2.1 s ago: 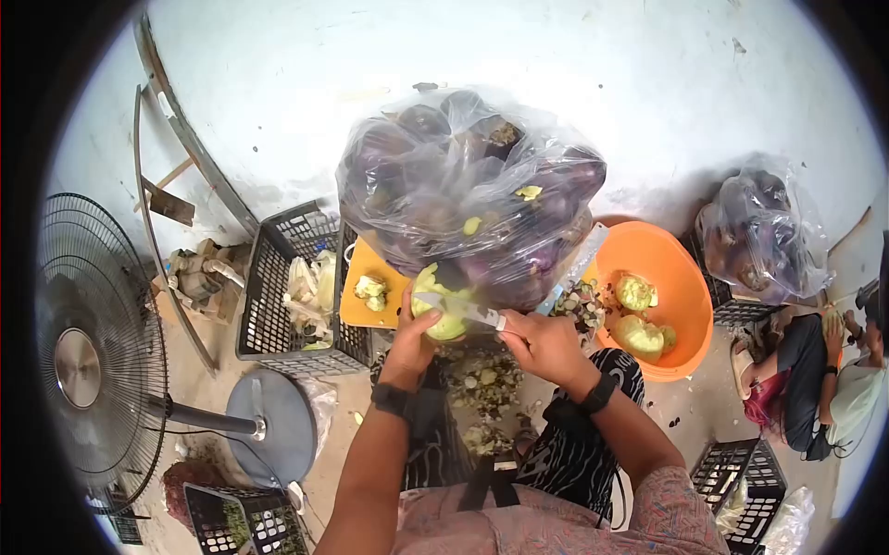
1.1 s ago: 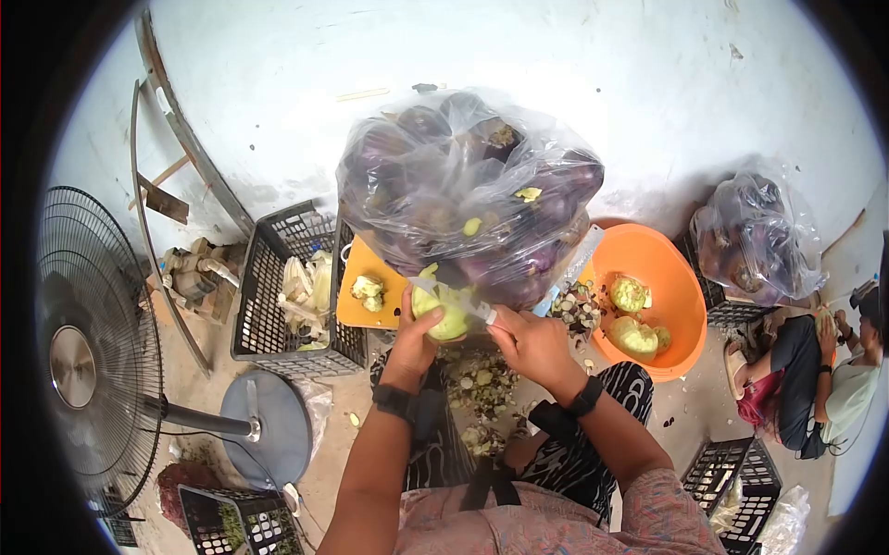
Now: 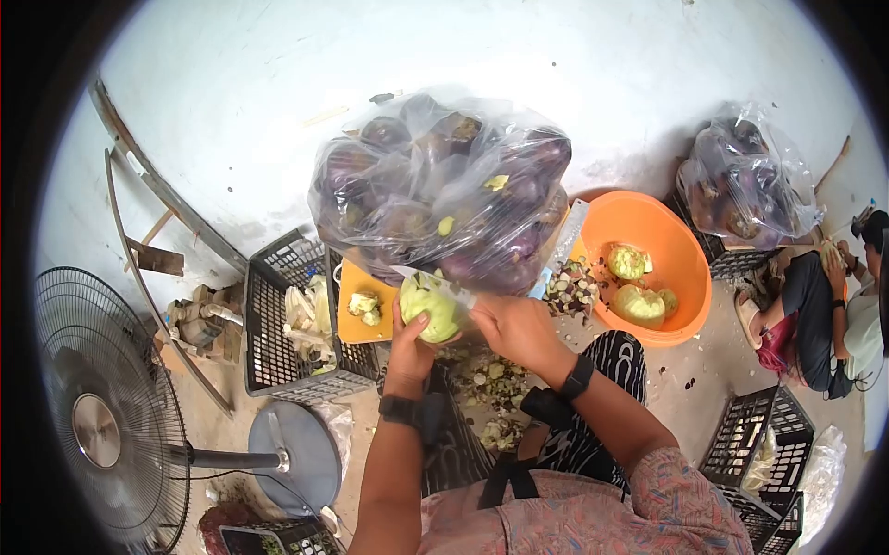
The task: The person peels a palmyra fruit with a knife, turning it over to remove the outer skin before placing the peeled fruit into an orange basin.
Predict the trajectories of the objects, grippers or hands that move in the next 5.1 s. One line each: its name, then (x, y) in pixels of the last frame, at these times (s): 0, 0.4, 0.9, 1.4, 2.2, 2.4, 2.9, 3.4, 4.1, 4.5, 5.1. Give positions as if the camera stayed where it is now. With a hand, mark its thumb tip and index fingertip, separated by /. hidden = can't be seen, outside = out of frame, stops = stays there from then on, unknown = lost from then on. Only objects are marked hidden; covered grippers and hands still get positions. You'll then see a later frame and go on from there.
small paring knife: (444, 287) (459, 314) (460, 309) (449, 296) (448, 292) (442, 285) (463, 305) (467, 292) (467, 312) (457, 289) (488, 318)
right hand: (472, 316)/(481, 308) (489, 340)/(496, 333) (491, 336)/(491, 327) (472, 324)/(483, 319) (472, 323)/(482, 320) (465, 317)/(475, 314) (488, 332)/(494, 332) (484, 315)/(490, 315) (491, 339)/(499, 340) (472, 312)/(479, 312) (509, 346)/(508, 334)

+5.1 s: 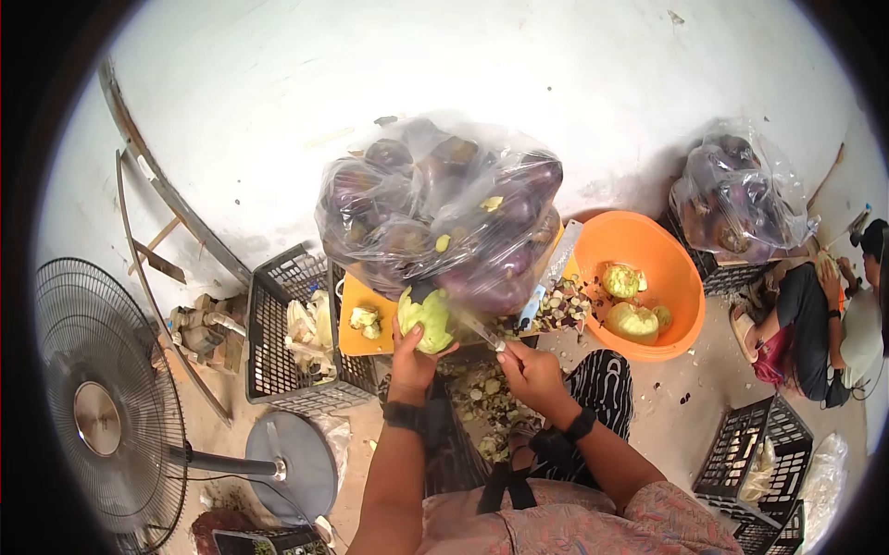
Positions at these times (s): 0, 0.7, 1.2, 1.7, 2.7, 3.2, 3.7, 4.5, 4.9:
small paring knife: (482, 330) (466, 340) (458, 324) (453, 317) (437, 309) (432, 299) (492, 302) (457, 320) (448, 314)
left hand: (413, 324)/(422, 304) (434, 332)/(410, 301) (431, 329)/(406, 295) (431, 329)/(408, 296) (432, 329)/(406, 298) (432, 329)/(405, 299) stops
right hand: (501, 356)/(501, 346) (494, 367)/(493, 346) (488, 350)/(488, 327) (485, 336)/(484, 318) (467, 329)/(471, 317) (454, 320)/(466, 314) (512, 330)/(518, 330) (487, 344)/(491, 326) (476, 337)/(487, 327)

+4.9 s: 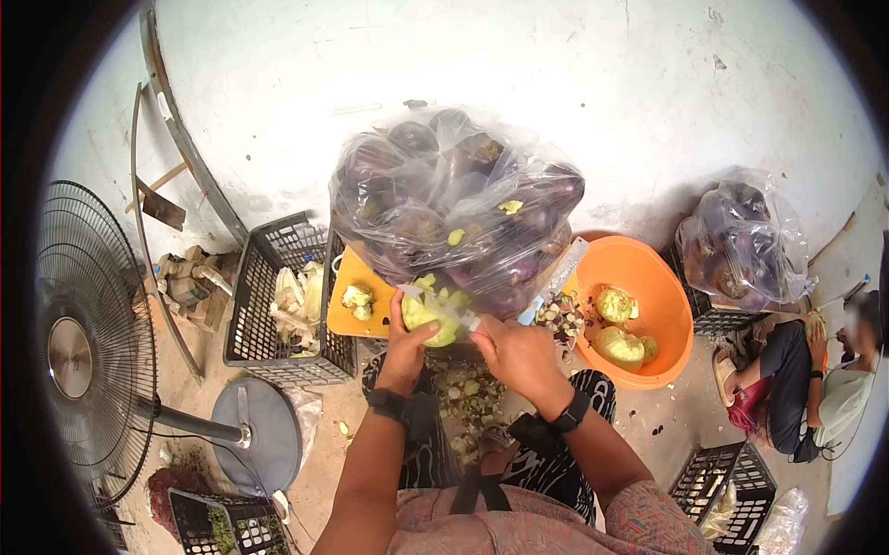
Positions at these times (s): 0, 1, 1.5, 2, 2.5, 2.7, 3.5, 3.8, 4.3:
small paring knife: (451, 309) (452, 314) (443, 304) (451, 307) (444, 287) (466, 281) (454, 315) (457, 322) (452, 314)
right hand: (476, 337)/(488, 328) (476, 342)/(488, 333) (458, 331)/(471, 316) (473, 339)/(486, 325) (464, 317)/(479, 314) (482, 315)/(491, 317) (477, 346)/(486, 333) (483, 352)/(489, 339) (476, 345)/(485, 337)

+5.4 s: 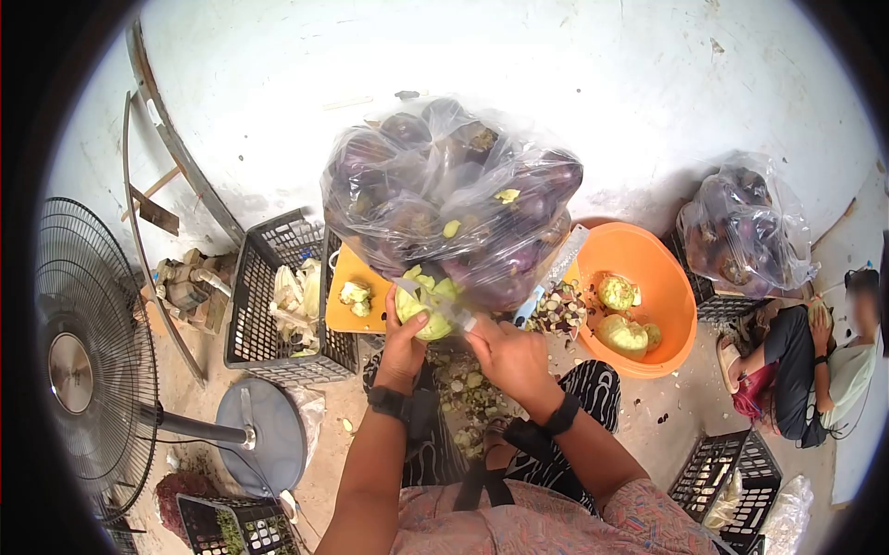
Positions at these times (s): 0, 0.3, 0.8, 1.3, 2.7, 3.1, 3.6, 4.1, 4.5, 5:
small paring knife: (444, 307) (440, 300) (431, 296) (457, 313) (452, 310) (442, 301) (449, 302) (446, 298) (440, 282) (461, 318)
left hand: (425, 315)/(404, 280) (425, 314)/(403, 280) (421, 314)/(402, 283) (422, 313)/(409, 283) (410, 306)/(406, 289) stops
right hand: (468, 340)/(481, 316) (459, 329)/(469, 310) (453, 327)/(461, 312) (473, 342)/(484, 319) (470, 343)/(483, 328) (464, 333)/(478, 329) (469, 336)/(480, 337) (467, 332)/(479, 335) (459, 308)/(467, 312) (478, 346)/(480, 341)

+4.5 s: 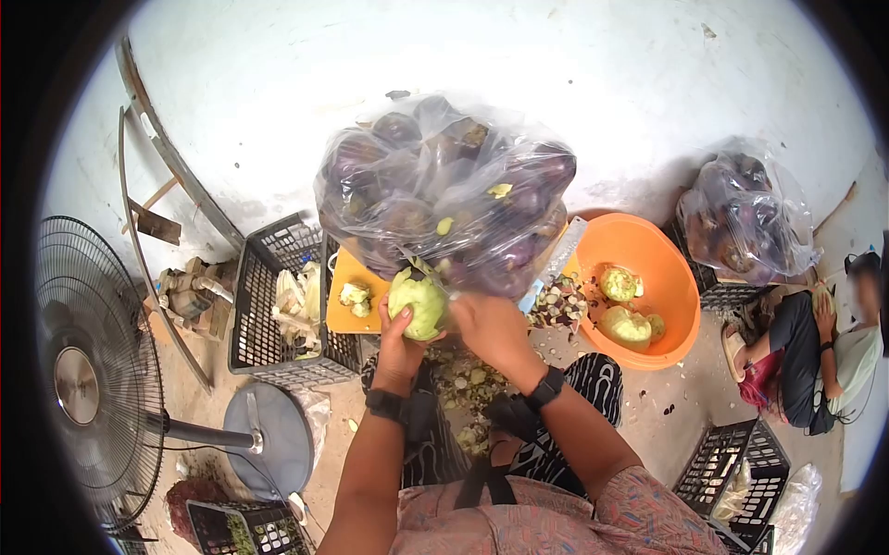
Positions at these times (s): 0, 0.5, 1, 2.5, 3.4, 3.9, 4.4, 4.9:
small paring knife: (435, 280) (457, 315) (446, 311) (443, 297) (464, 318) (446, 307) (447, 308) (431, 296)
right hand: (454, 306)/(464, 309) (475, 343)/(477, 338) (463, 347)/(468, 336) (460, 328)/(462, 323) (487, 349)/(490, 341) (472, 336)/(477, 316) (474, 336)/(480, 321) (456, 323)/(465, 314)

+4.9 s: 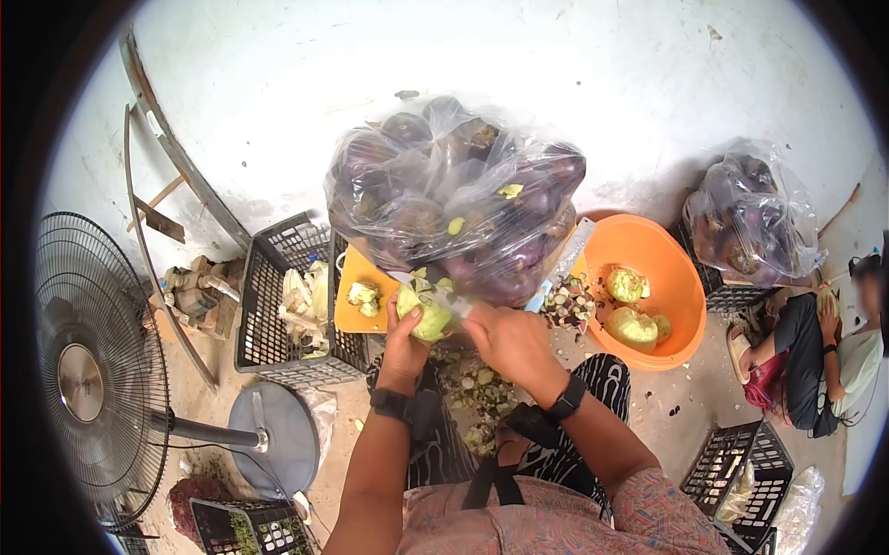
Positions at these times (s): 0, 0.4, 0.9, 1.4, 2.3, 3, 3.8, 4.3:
small paring knife: (443, 296) (437, 292) (454, 298) (471, 293) (566, 274) (552, 262) (458, 311) (465, 306)
left hand: (415, 307)/(410, 282) (419, 310)/(408, 284) (416, 309)/(410, 283) (415, 308)/(411, 283) (417, 305)/(408, 284) (419, 300)/(410, 282) (449, 320)/(414, 281) (448, 321)/(414, 282)
right hand: (467, 323)/(476, 313) (460, 320)/(475, 318) (480, 328)/(492, 328) (486, 323)/(493, 326) (563, 311)/(562, 310) (563, 313)/(566, 310) (490, 338)/(490, 314) (494, 332)/(497, 317)

